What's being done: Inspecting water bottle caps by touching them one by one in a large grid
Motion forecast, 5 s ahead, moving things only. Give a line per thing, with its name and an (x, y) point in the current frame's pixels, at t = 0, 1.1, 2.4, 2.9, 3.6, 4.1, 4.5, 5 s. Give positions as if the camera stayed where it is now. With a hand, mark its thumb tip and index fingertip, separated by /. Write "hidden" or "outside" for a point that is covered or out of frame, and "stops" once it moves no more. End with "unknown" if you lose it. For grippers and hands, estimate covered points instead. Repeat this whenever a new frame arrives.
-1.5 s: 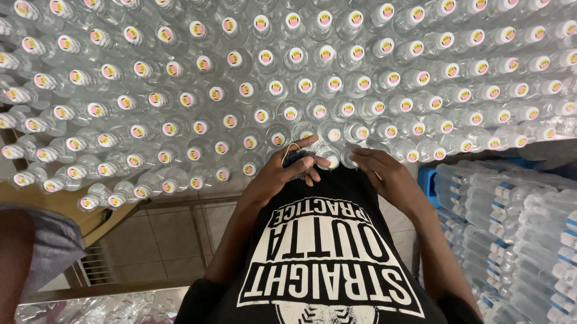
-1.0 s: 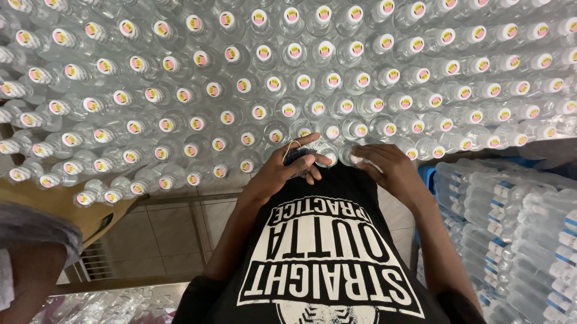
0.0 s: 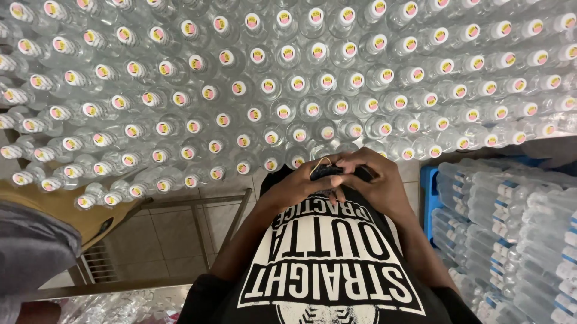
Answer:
rubber-banded bundle of plastic cap seals: (325, 174) (306, 160) (356, 166) (301, 162) (317, 151) (351, 147) (340, 155) (308, 167)
clear plastic cap seal: hidden hidden (377, 148) (344, 108) (346, 107) hidden hidden hidden
clear plastic cap seal: hidden hidden hidden hidden hidden hidden (362, 124) (345, 88)
left hand: (338, 179)/(348, 156) (319, 158)/(326, 136) (372, 163)/(373, 135) (311, 157)/(312, 128) (328, 145)/(328, 120) (364, 144)/(369, 129) (351, 151)/(354, 124) (315, 161)/(315, 135)
right hand: (338, 180)/(341, 163) (355, 138)/(360, 134) (381, 151)/(375, 134) (352, 105)/(343, 103) (353, 120)/(338, 102) (361, 145)/(353, 129) (366, 121)/(361, 109) (352, 84)/(347, 73)

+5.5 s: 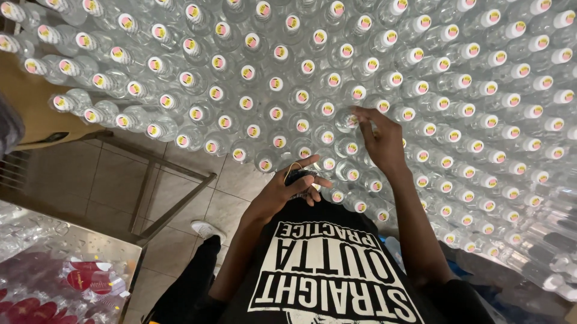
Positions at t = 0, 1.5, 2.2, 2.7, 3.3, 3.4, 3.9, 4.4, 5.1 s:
rubber-banded bundle of plastic cap seals: (300, 180) (309, 172) (321, 179) (312, 179) (312, 177) (311, 176) (309, 174) (303, 175) (298, 176)
clear plastic cap seal: hidden hidden (342, 166) (371, 123) (363, 87) (363, 87) (361, 92) (358, 94) (332, 79)
left hand: (311, 179)/(319, 156) (321, 171)/(330, 149) (334, 178)/(349, 157) (325, 178)/(336, 156) (324, 173)/(332, 152) (323, 174)/(331, 152) (321, 172)/(329, 151) (313, 171)/(321, 151) (310, 174)/(318, 152)
right hand: (359, 118)/(351, 114) (352, 155)/(353, 143) (345, 168)/(342, 154) (363, 130)/(368, 109) (363, 79)/(362, 72) (366, 82)/(363, 77) (357, 104)/(358, 83) (357, 102)/(352, 87) (332, 90)/(322, 72)

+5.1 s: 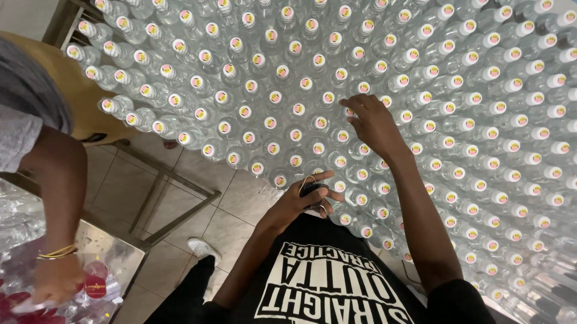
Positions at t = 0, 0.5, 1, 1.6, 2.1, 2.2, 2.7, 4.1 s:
rubber-banded bundle of plastic cap seals: (313, 192) (328, 188) (342, 195) (323, 196) (320, 192) (320, 192) (316, 187) (309, 187)
clear plastic cap seal: hidden hidden (358, 189) (392, 98) (387, 103) (389, 103) (388, 101) hidden
left hand: (325, 191)/(333, 173) (339, 189)/(348, 174) (354, 195)/(366, 181) (334, 192)/(343, 176) (332, 187)/(341, 172) (331, 187)/(340, 171) (328, 183)/(337, 169) (320, 183)/(328, 167)
right hand: (349, 121)/(342, 103) (340, 196)/(338, 173) (361, 196)/(358, 177) (396, 94)/(390, 85) (385, 112)/(394, 100) (385, 113)/(392, 91) (387, 111)/(382, 96) (334, 112)/(333, 95)

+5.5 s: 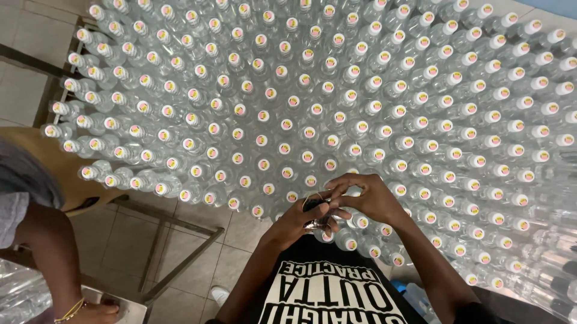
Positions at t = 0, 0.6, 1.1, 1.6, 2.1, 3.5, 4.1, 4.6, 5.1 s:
rubber-banded bundle of plastic cap seals: (316, 211) (305, 201) (297, 205) (296, 200) (305, 196) (291, 205) (296, 200) (322, 194) (321, 189)
clear plastic cap seal: (332, 197) (352, 129) (353, 93) (352, 95) hidden hidden hidden hidden hidden
left hand: (327, 204)/(340, 192) (312, 193)/(324, 179) (303, 195)/(313, 182) (303, 192)/(312, 179) (311, 185)/(323, 173) (293, 196)/(307, 183) (301, 190)/(314, 177) (328, 184)/(339, 176) (329, 182)/(341, 171)
right hand: (333, 206)/(327, 189) (353, 131)/(351, 124) (356, 92)/(349, 85) (351, 105)/(352, 96) (341, 147)/(341, 124) (358, 56)/(351, 53) (350, 80)/(358, 59) (330, 193)/(322, 171) (346, 165)/(339, 152)

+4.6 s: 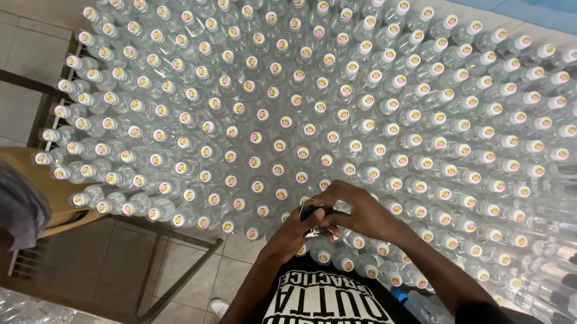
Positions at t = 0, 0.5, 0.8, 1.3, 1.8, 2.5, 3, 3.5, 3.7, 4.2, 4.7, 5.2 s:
rubber-banded bundle of plastic cap seals: (316, 220) (314, 217) (300, 219) (298, 214) (300, 217) (301, 223) (298, 225) (329, 224) (332, 224) (299, 217) (289, 226) (295, 221)
clear plastic cap seal: hidden (333, 189) (365, 65) (355, 62) (354, 65) (352, 66) (354, 66) hidden hidden hidden hidden hidden
clear plastic cap seal: hidden hidden hidden hidden hidden hidden hidden hidden hidden (368, 63) (367, 42) (367, 43)
left hand: (321, 211)/(333, 201) (321, 212)/(334, 196) (304, 209)/(317, 193) (301, 202)/(312, 191) (304, 205)/(315, 193) (304, 213)/(318, 199) (303, 214)/(315, 197) (342, 220)/(352, 212) (344, 219)/(359, 207) (303, 205)/(315, 193) (291, 211)/(302, 201) (297, 206)/(308, 197)
right hand: (323, 221)/(315, 199) (339, 192)/(331, 179) (366, 57)/(361, 50) (354, 61)/(351, 53) (352, 73)/(353, 68) (353, 73)/(350, 54) (361, 86)/(363, 64) (338, 220)/(331, 207) (342, 219)/(339, 209) (365, 66)/(358, 63) (368, 40)/(363, 34) (367, 48)/(372, 44)

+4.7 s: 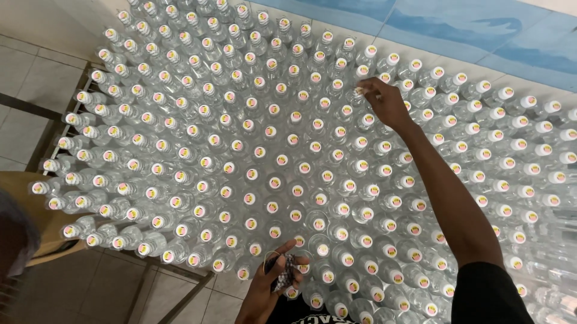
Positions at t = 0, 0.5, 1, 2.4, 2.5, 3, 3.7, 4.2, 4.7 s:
rubber-banded bundle of plastic cap seals: (280, 269) (287, 265) (303, 250) (282, 255) (283, 254) (282, 249) (311, 239) (312, 243) (290, 248)
clear plastic cap seal: hidden hidden hidden hidden hidden hidden hidden (350, 151) (376, 35)
left hand: (283, 255)/(296, 242) (289, 250)/(301, 239) (305, 239)/(314, 221) (285, 242)/(295, 229) (284, 241)/(294, 228) (285, 237)/(294, 225) (316, 224)/(325, 218) (317, 233)/(326, 219) (293, 235)/(301, 223)
right hand: (361, 90)/(357, 84) (360, 97)/(365, 93) (331, 218)/(324, 202) (369, 63)/(362, 59) (365, 71)/(362, 65) (363, 77)/(368, 63) (319, 228)/(309, 216) (352, 152)/(345, 148) (381, 33)/(372, 28)

